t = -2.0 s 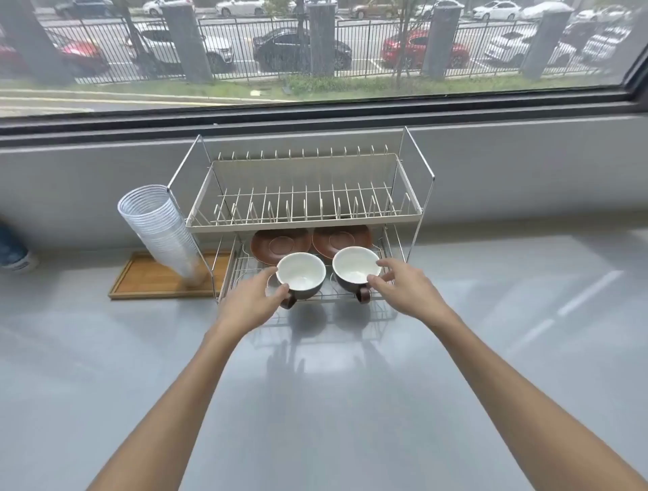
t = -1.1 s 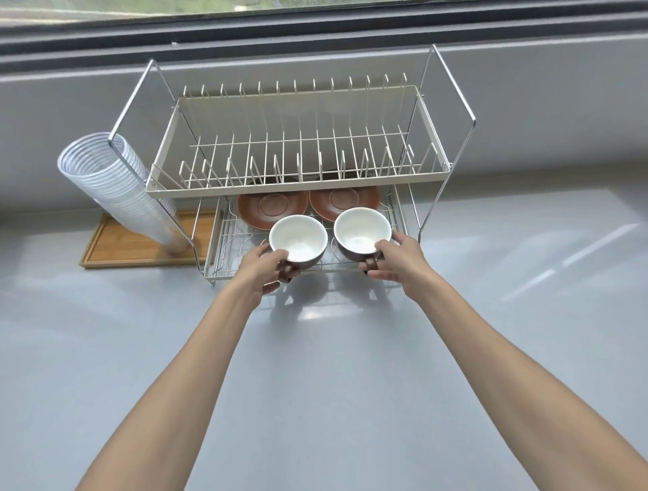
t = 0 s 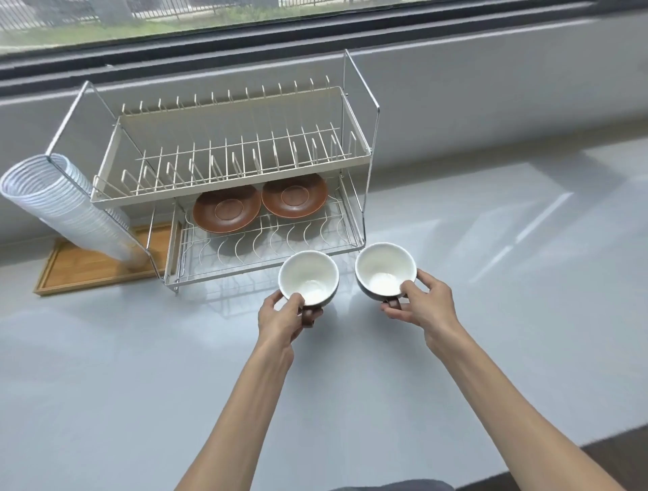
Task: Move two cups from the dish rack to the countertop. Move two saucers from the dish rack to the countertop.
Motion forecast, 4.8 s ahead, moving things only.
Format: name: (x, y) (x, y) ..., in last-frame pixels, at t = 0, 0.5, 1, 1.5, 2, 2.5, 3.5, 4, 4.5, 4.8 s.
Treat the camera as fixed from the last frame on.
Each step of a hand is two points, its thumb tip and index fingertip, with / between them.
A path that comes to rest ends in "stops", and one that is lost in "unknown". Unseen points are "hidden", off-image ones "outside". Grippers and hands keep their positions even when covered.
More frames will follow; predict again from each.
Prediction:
brown cup with white interior: (309, 280) (376, 277) (394, 278) (398, 281) stops
brown cup with white interior: (385, 271) (450, 283) (463, 282) stops
left hand: (299, 306)/(291, 291) (366, 300)/(352, 284) (385, 300)/(371, 283) (389, 302)/(375, 286) (389, 304)/(377, 287) (383, 293)/(373, 282) (279, 252)/(267, 227) (274, 222)/(259, 207) (276, 207)/(266, 212) (277, 214)/(268, 215)
right hand: (406, 293)/(402, 268) (469, 306)/(468, 285) (481, 304)/(484, 284) (483, 305)/(487, 285) (484, 308)/(484, 287) (479, 301)/(486, 290) (313, 241)/(315, 212) (304, 207)/(313, 192) (306, 189)/(312, 183) (299, 177)/(309, 190)

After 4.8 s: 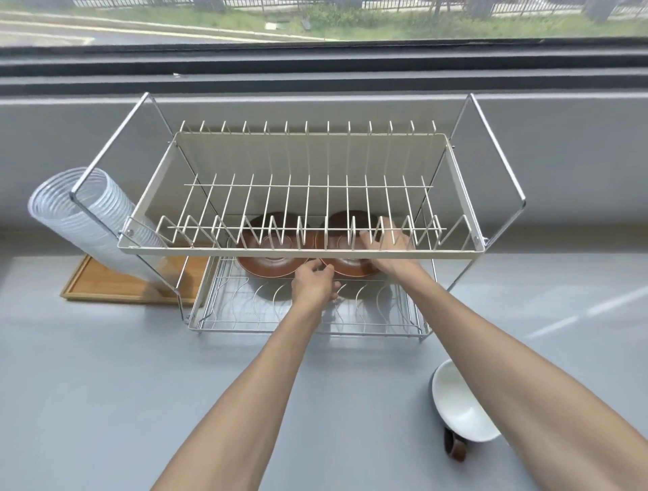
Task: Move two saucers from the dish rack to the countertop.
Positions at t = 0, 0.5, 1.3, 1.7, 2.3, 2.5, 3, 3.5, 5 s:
brown saucer: (351, 248) (353, 254) (344, 321) (348, 431) outside outside outside outside outside
left hand: (328, 266)/(317, 262) (328, 276)/(321, 270) (303, 349)/(300, 332) (291, 432)/(296, 421) outside outside outside outside (277, 367)/(268, 345)
right hand: (366, 231)/(373, 247) (374, 236)/(382, 247) (375, 300)/(380, 297) (389, 421)/(393, 412) outside outside outside outside (327, 360)/(334, 324)

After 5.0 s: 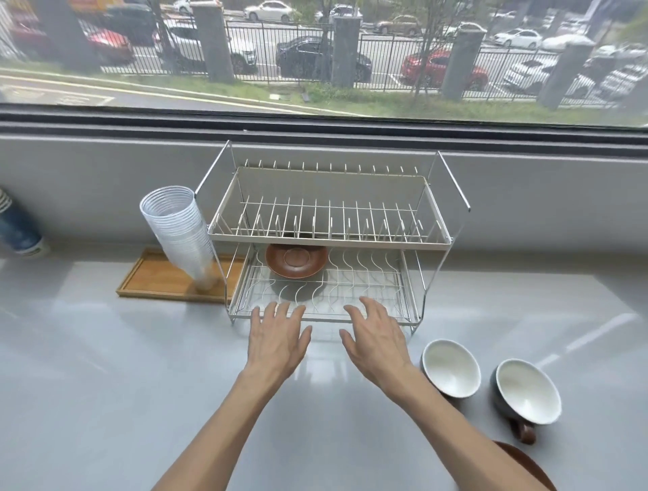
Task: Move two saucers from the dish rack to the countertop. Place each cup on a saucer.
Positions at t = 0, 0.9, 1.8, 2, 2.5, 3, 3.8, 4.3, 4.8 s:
brown saucer: (297, 257) (297, 253) (305, 268) (310, 277) (338, 327) (372, 406) (397, 465) (395, 464) (393, 462)
left hand: (304, 336)/(296, 321) (285, 245)/(274, 252) (284, 255)/(274, 253) (289, 263)/(278, 258) (315, 312)/(298, 301) (351, 392)/(328, 368) (384, 445)/(361, 420) (385, 452)/(369, 428) (406, 430)/(384, 399)
right hand: (344, 326)/(348, 303) (314, 252)/(324, 248) (318, 255)/(327, 250) (326, 265)/(337, 257) (356, 320)/(368, 304) (398, 409)/(410, 386) (426, 478)/(434, 453) (423, 480)/(427, 453) (455, 465)/(454, 441)

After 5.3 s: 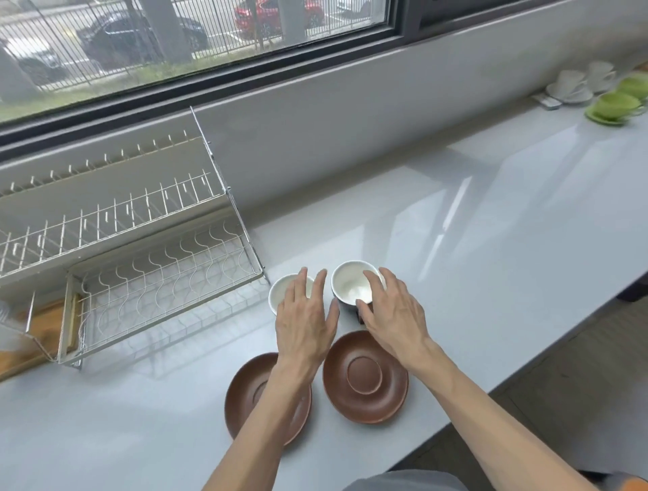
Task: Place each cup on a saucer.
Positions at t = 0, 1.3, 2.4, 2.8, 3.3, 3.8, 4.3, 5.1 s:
brown cup with white interior: (291, 297) (291, 297) (291, 297) (291, 297) (291, 297) (291, 297) (294, 297) (281, 317)
brown cup with white interior: (355, 285) (361, 282) (367, 369) stops
left hand: (335, 301)/(322, 275) (343, 294)/(349, 276) (344, 385)/(344, 359) (345, 384)/(344, 361) (323, 352)/(323, 341) (270, 305)/(260, 290) (274, 292)/(271, 290) (260, 319)/(258, 305)
right hand: (360, 301)/(368, 273) (382, 276)/(375, 270) (390, 360)/(383, 349) (390, 361)/(384, 350) (378, 324)/(384, 317) (308, 288)/(318, 271) (299, 283)/(313, 280) (290, 299)/(298, 297)

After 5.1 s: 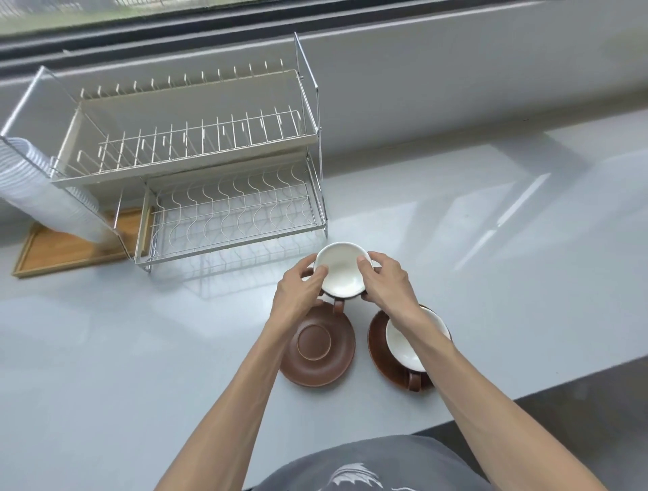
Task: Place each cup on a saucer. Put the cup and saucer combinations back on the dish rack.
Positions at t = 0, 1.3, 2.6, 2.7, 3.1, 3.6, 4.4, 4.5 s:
brown cup with white interior: (342, 271) (311, 340) (302, 326) (297, 319) (279, 280) (262, 222) (266, 185) (267, 184)
brown saucer: (314, 343) (314, 343) (306, 334) (301, 328) (284, 294) (267, 237) (270, 199) (271, 197)
left hand: (326, 267)/(322, 254) (290, 336)/(289, 321) (273, 319)/(278, 315) (268, 313)/(272, 310) (245, 276)/(249, 273) (230, 216)/(235, 214) (240, 184)/(249, 191) (242, 183)/(250, 190)
right hand: (359, 255)/(361, 256) (324, 325)/(326, 317) (329, 309)/(324, 323) (323, 302)/(318, 314) (302, 261)/(289, 267) (285, 205)/(276, 217) (282, 169)/(284, 182) (282, 167)/(283, 179)

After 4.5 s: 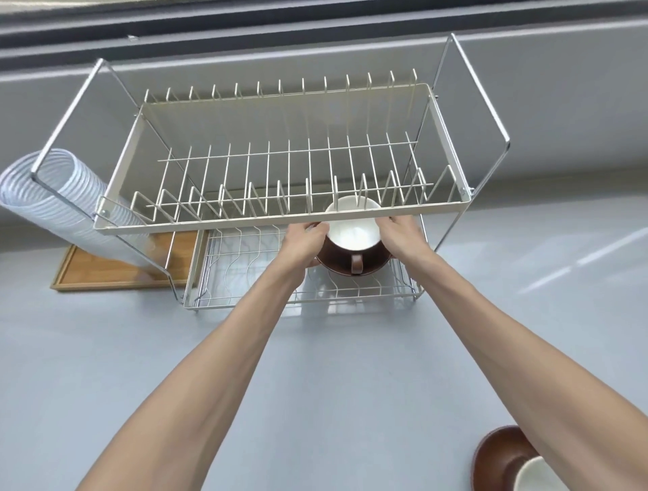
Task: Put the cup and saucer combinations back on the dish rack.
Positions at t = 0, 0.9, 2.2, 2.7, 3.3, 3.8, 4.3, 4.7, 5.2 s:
brown cup with white interior: (538, 478) (538, 478) (538, 478) (533, 487) (519, 475) (435, 418) (350, 380) (290, 314) (256, 253)
brown saucer: (509, 465) (509, 465) (509, 465) (507, 474) (498, 463) (425, 414) (349, 380) (294, 324) (262, 267)
left hand: (325, 226)/(331, 232) (349, 267)/(345, 255) (495, 482)/(499, 436) outside/(494, 448) (512, 474)/(503, 454) (413, 423)/(413, 404) (316, 388)/(324, 366) (247, 312)/(259, 300) (218, 243)/(229, 237)
right hand: (378, 210)/(379, 229) (372, 252)/(370, 253) outside/(590, 468) outside/(591, 482) outside/(561, 487) (488, 418)/(464, 413) (387, 364)/(378, 383) (319, 295)/(311, 317) (283, 233)/(276, 253)

